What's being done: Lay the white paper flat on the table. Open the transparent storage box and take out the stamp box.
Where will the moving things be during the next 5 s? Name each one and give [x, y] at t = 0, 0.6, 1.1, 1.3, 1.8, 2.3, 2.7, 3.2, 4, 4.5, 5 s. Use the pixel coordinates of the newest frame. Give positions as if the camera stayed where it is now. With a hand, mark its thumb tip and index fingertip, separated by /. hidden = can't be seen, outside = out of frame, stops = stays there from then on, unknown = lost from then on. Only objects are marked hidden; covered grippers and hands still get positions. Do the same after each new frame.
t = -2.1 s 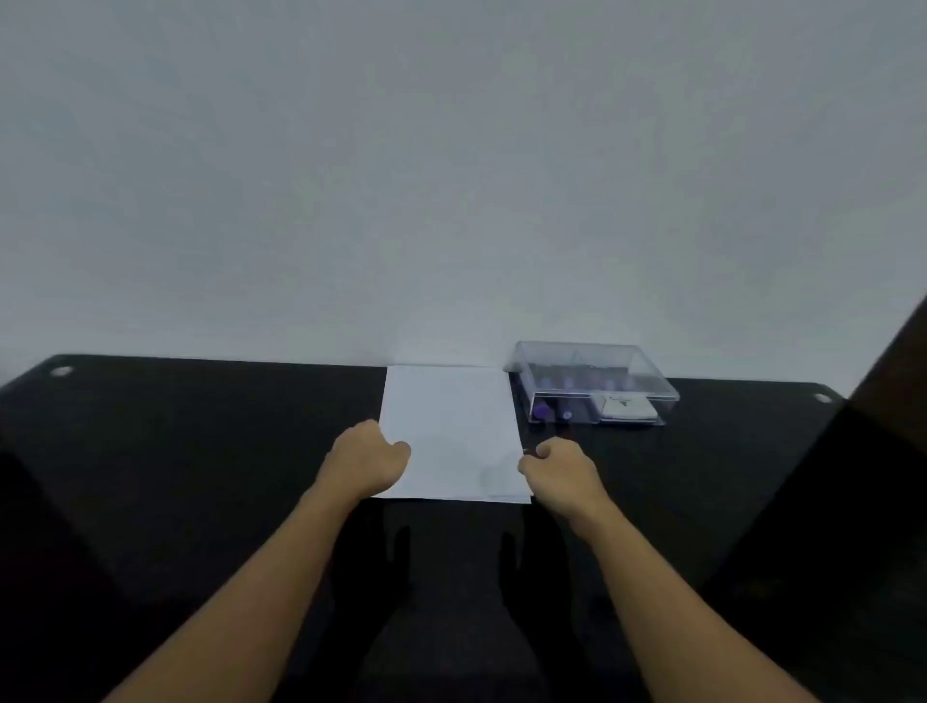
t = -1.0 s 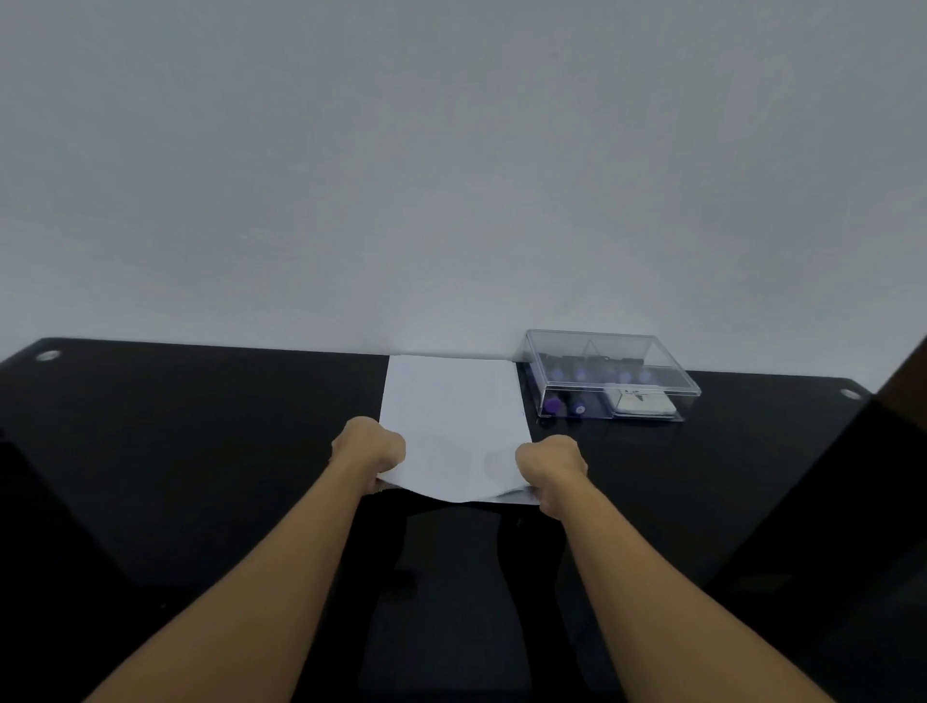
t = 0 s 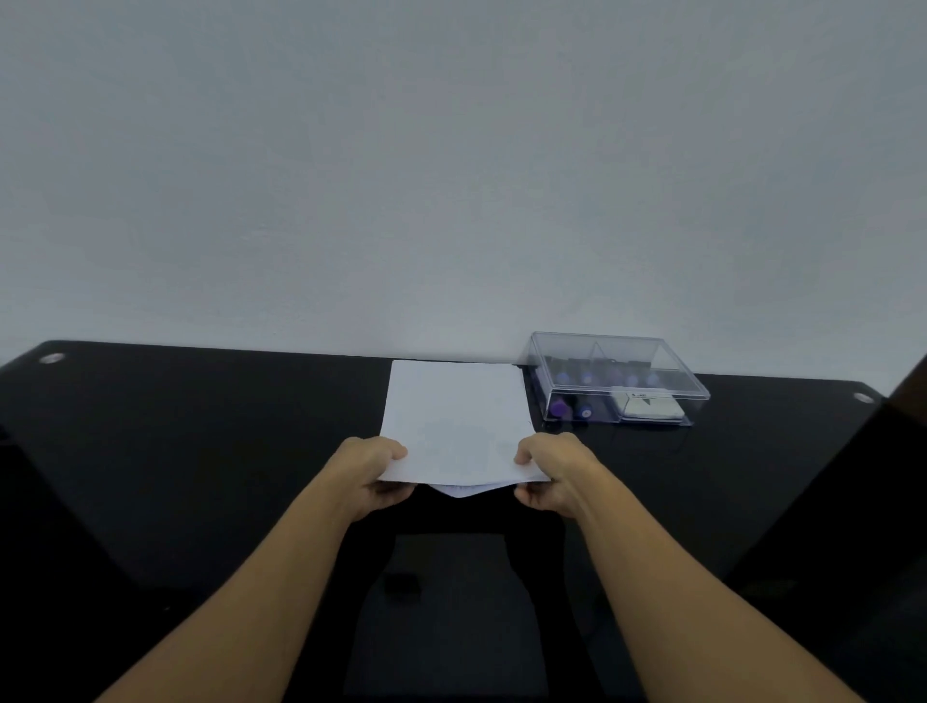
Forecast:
stack of white paper: [459, 422] [465, 462] [466, 511] [463, 531] [460, 551] [460, 548] [460, 547] [445, 545] stops
left hand: [403, 460]/[402, 458] [376, 483]/[381, 503] [417, 629]/[408, 571] [400, 702]/[376, 563] outside/[371, 647] outside/[358, 642] outside/[352, 666] outside/[345, 642] [547, 381]/[532, 365] [561, 366]/[567, 369] [570, 381]/[566, 386]
right hand: [521, 469]/[520, 456] [534, 514]/[516, 519] [559, 574]/[550, 540] [559, 608]/[540, 571] outside/[532, 671] outside/[561, 668] outside/[574, 656] outside/[578, 651] [631, 398]/[628, 403] [680, 366]/[689, 363] [685, 379]/[687, 388]

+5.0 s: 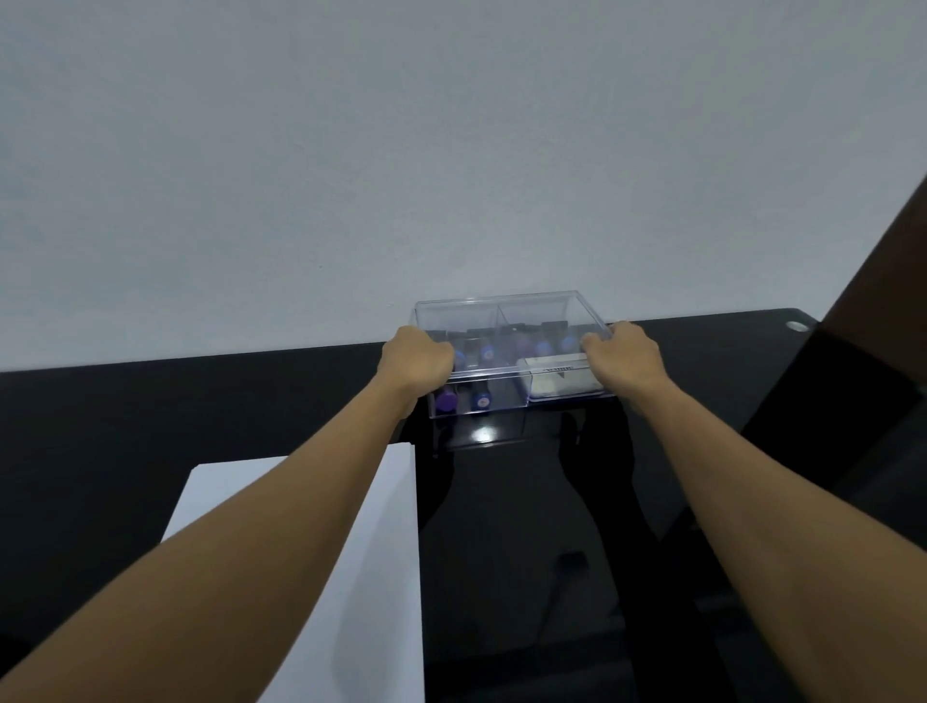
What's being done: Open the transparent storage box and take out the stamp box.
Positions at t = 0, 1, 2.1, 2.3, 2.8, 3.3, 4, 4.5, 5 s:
transparent storage box: [514, 362] [559, 505] [599, 657] [601, 664] [611, 661] [650, 653] [644, 636] stops
clear plastic box lid: [511, 333] [559, 470] [603, 632] [606, 641] [617, 640] [656, 634] [667, 555] [237, 496] [35, 575]
left hand: [448, 356]/[440, 365] [464, 504]/[458, 519] [473, 687]/[462, 695] [473, 698]/outside outside outside [453, 632]/[493, 557] outside outside
right hand: [594, 335]/[599, 345] [685, 484]/[685, 479] [786, 662]/[787, 648] [789, 670]/[790, 655] [804, 677]/[797, 646] [841, 658]/[838, 631] [924, 592]/[871, 609] [507, 470]/[465, 487] [206, 618]/[228, 579]

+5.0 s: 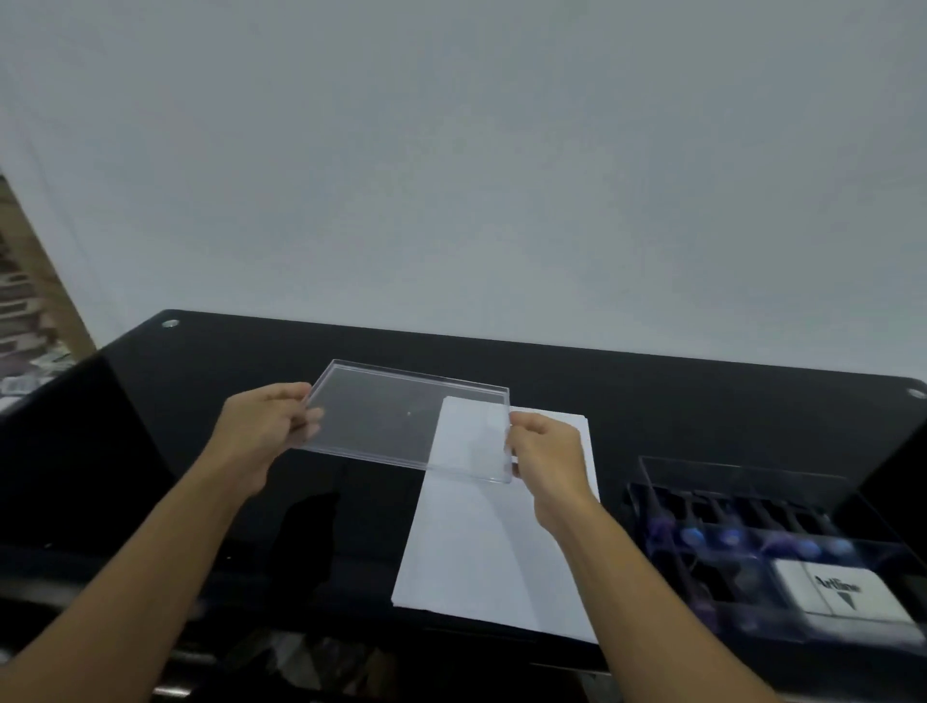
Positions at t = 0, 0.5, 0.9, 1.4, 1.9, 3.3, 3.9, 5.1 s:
clear plastic box lid: [408, 420] [341, 418] stops
Artline ink pad case: [843, 597] [843, 597] [843, 597] [843, 597] [843, 597] [843, 597] [851, 604] [848, 503]
left hand: [307, 419]/[311, 396] [251, 403]/[263, 408] [265, 408]/[273, 404] [314, 415]/[316, 405] [408, 503]/[390, 512] [869, 559]/[856, 575] [880, 639]/[796, 591] [754, 496]/[740, 472]
right hand: [514, 452]/[507, 445] [427, 438]/[417, 439] [431, 432]/[423, 434] [483, 431]/[477, 423] [581, 515]/[585, 523] [891, 541]/[904, 567] [831, 547]/[842, 548] [925, 463]/[890, 442]

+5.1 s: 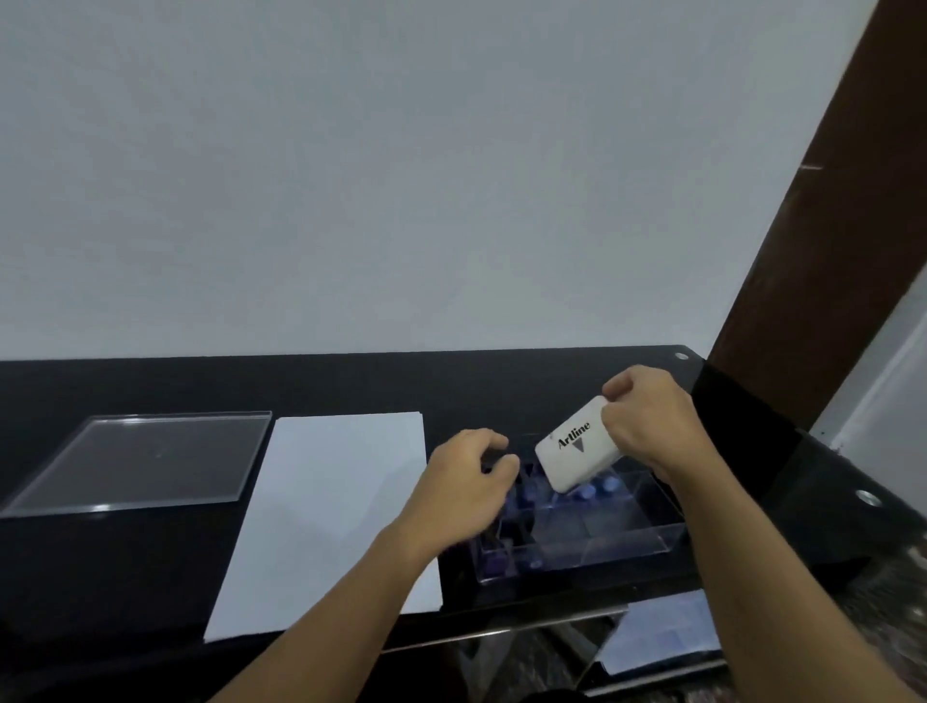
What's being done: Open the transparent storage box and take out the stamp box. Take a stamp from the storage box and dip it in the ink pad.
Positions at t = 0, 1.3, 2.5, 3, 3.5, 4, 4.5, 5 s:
Artline ink pad case: [582, 445] [192, 539] [171, 533] [177, 526] [169, 528] stops
left hand: [513, 453]/[511, 436] [117, 531]/[130, 522] [70, 499]/[99, 528] [77, 498]/[99, 530] [84, 503]/[104, 535] [125, 478]/[133, 476] [291, 431]/[292, 413] [462, 485]/[462, 462]
right hand: [620, 403]/[605, 392] [200, 564]/[205, 513] [196, 493]/[214, 493] [233, 471]/[244, 496] [230, 478]/[232, 495] [244, 474]/[236, 484] [362, 445]/[361, 461] [501, 478]/[498, 496]

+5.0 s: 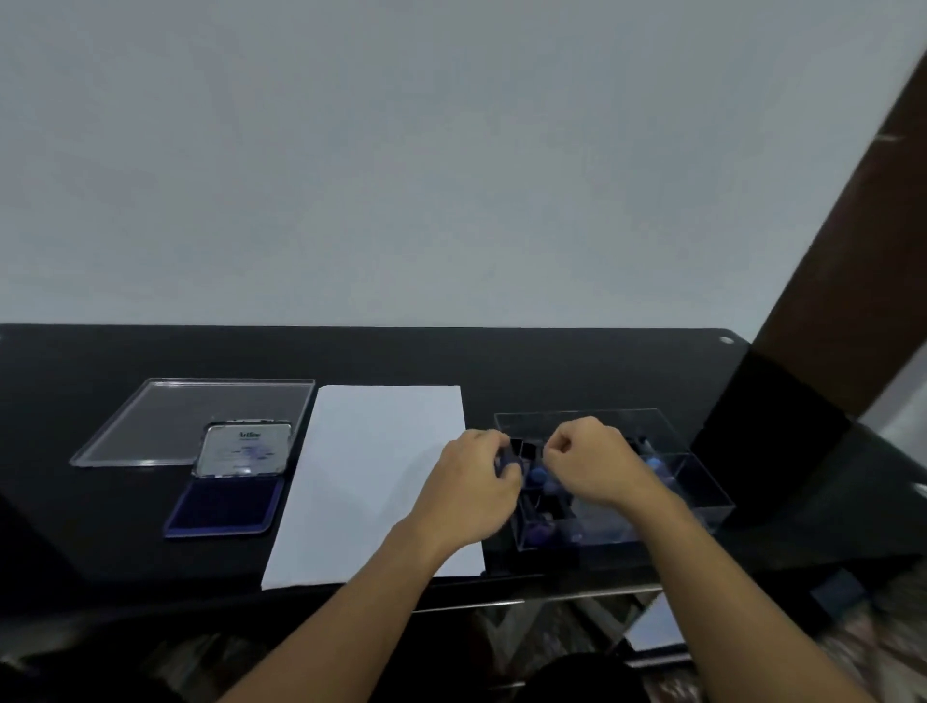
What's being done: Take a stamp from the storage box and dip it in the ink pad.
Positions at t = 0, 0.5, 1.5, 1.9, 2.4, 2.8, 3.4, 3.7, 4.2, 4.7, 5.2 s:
small black and blue stamp: hidden hidden [534, 446] [389, 427] [259, 441] hidden hidden hidden hidden hidden hidden
left hand: [513, 458]/[511, 436] [529, 482]/[509, 437] [453, 441]/[449, 412] [319, 429]/[320, 407] [182, 448]/[200, 441] [145, 486]/[147, 448] [152, 495]/[150, 460] stops
right hand: [551, 454]/[548, 471] [566, 500]/[579, 492] [540, 441]/[559, 448] [397, 416]/[406, 423] [249, 425]/[261, 436] [189, 447]/[202, 464] [178, 468]/[195, 470] [178, 468]/[195, 468] [172, 467]/[188, 467] [178, 471]/[194, 469] [176, 473]/[192, 466]

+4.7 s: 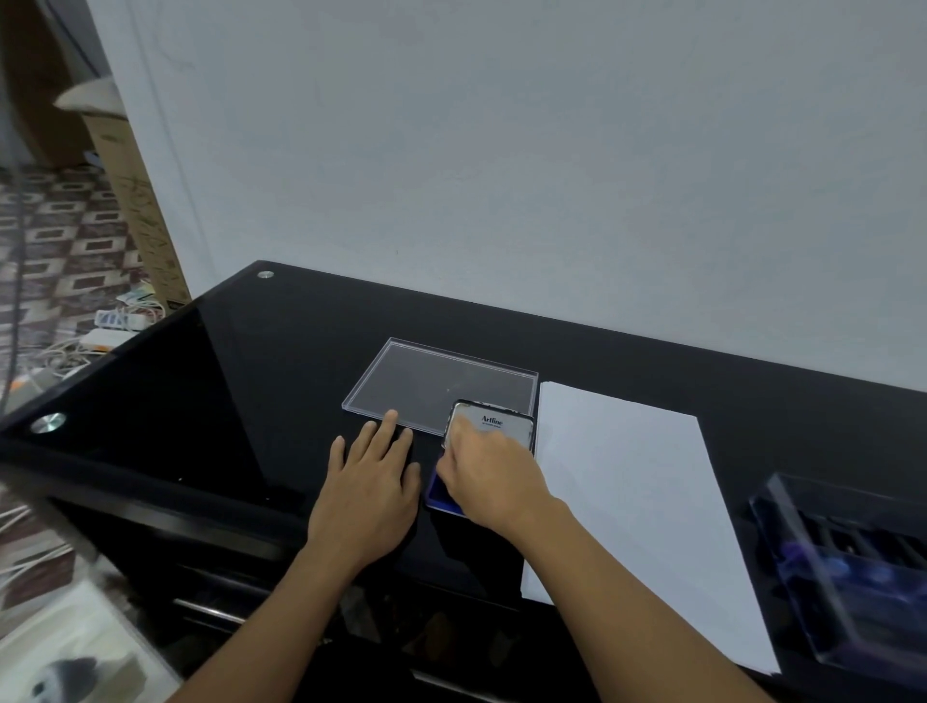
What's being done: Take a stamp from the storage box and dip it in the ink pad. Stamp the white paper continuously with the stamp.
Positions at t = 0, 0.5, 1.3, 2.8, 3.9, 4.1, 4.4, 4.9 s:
small black and blue stamp: hidden hidden hidden [573, 372] [557, 385] stops
left hand: [414, 460]/[407, 422] [414, 460]/[407, 423] [413, 459]/[406, 422] [536, 369]/[530, 352] [537, 376]/[531, 369] stops
right hand: [444, 445]/[457, 447] [444, 447]/[454, 443] [445, 445]/[457, 448] [572, 360]/[578, 373] [563, 367]/[572, 377] stops

